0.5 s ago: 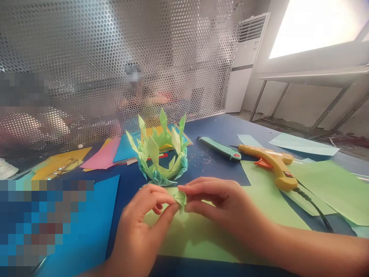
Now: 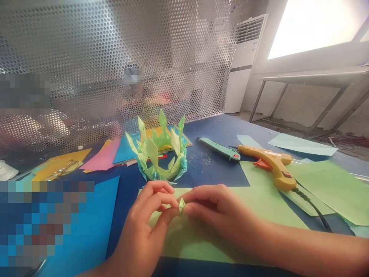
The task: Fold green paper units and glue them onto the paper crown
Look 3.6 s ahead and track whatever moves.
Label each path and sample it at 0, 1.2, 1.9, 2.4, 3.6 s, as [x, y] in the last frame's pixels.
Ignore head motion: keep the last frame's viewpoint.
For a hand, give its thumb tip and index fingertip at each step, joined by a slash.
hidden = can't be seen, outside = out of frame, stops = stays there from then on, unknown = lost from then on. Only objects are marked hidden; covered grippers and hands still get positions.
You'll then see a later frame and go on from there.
small folded green paper unit: [182, 205] [173, 209] [161, 189] [165, 199] [172, 201]
green and teal paper crown: [160, 155] [160, 155] [155, 149] [172, 160] [172, 160]
yellow hot glue gun: [272, 162] [272, 162] [272, 162] [272, 162] [284, 127]
left hand: [172, 202]/[178, 216] [187, 218]/[185, 198] [173, 188]/[166, 178] [179, 204]/[169, 194] [181, 201]/[173, 191]
right hand: [180, 208]/[177, 218] [176, 205]/[184, 224] [168, 173]/[166, 170] [204, 161]/[198, 154] [259, 149]/[254, 143]

